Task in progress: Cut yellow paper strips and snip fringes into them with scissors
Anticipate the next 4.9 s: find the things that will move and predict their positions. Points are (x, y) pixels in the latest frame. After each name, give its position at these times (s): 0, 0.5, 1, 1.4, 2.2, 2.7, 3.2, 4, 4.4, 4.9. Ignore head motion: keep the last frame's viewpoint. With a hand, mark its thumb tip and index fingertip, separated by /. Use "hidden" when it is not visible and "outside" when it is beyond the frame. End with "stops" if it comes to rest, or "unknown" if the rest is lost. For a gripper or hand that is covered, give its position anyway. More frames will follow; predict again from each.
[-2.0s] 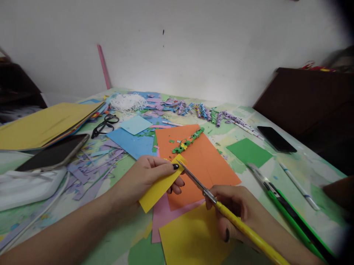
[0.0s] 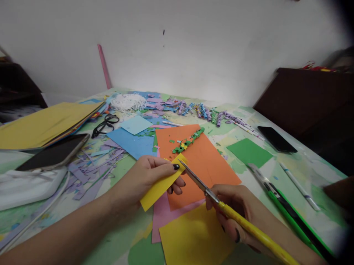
right hand: (208, 236)/(213, 217) (205, 235)/(217, 217) (204, 230)/(221, 217) (203, 228)/(219, 218) (209, 237)/(214, 217) (206, 236)/(217, 218) (204, 231)/(220, 219) (211, 233)/(212, 216) (205, 233)/(214, 219) (202, 232)/(215, 220)

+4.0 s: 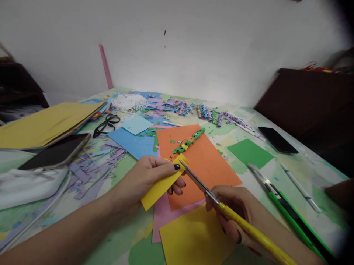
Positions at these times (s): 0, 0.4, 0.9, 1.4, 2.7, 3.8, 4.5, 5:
yellow paper strip: (164, 184) (164, 183) (164, 183) (164, 184) (164, 183) (164, 184) (181, 168) (177, 158)
scissors with yellow and red handles: (222, 207) (221, 207) (219, 207) (219, 207) (218, 208) (217, 207) (245, 213) (264, 186)
left hand: (181, 166)/(185, 179) (182, 166)/(186, 179) (181, 167)/(186, 180) (181, 167)/(185, 179) (182, 166)/(184, 180) (182, 167)/(183, 180) (201, 152)/(202, 167) (198, 146)/(190, 134)
right hand: (212, 234)/(212, 216) (206, 234)/(215, 219) (203, 232)/(216, 220) (203, 232)/(217, 220) (204, 231)/(217, 221) (208, 226)/(214, 220) (240, 239)/(218, 207) (257, 193)/(234, 172)

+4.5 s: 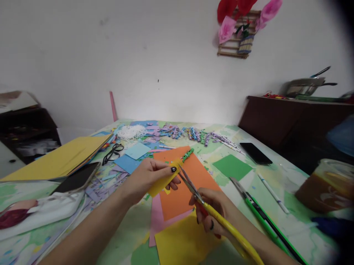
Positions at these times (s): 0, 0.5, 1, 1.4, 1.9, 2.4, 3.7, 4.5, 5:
yellow paper strip: (165, 180) (164, 174) (165, 177) (167, 181) (169, 177) (175, 183) (177, 187) stops
scissors with yellow and red handles: (205, 205) (218, 187) (218, 181) (219, 183) (221, 187) (218, 220) (213, 222) stops
left hand: (177, 168)/(179, 178) (175, 165)/(173, 157) (177, 168)/(175, 170) (179, 172)/(175, 167) (178, 169)/(175, 175) (180, 171)/(178, 179) (182, 176)/(182, 184) stops
right hand: (196, 218)/(192, 206) (209, 190)/(204, 181) (212, 188)/(206, 173) unknown

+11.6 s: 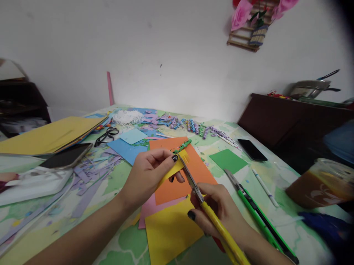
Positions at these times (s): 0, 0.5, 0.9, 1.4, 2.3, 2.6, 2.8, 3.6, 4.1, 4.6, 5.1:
right hand: (191, 214)/(203, 212) (190, 215)/(202, 212) (190, 214)/(202, 212) (190, 215)/(202, 212) (190, 222)/(201, 213) (187, 221)/(200, 213) (190, 219)/(199, 212) (188, 216)/(200, 212) stops

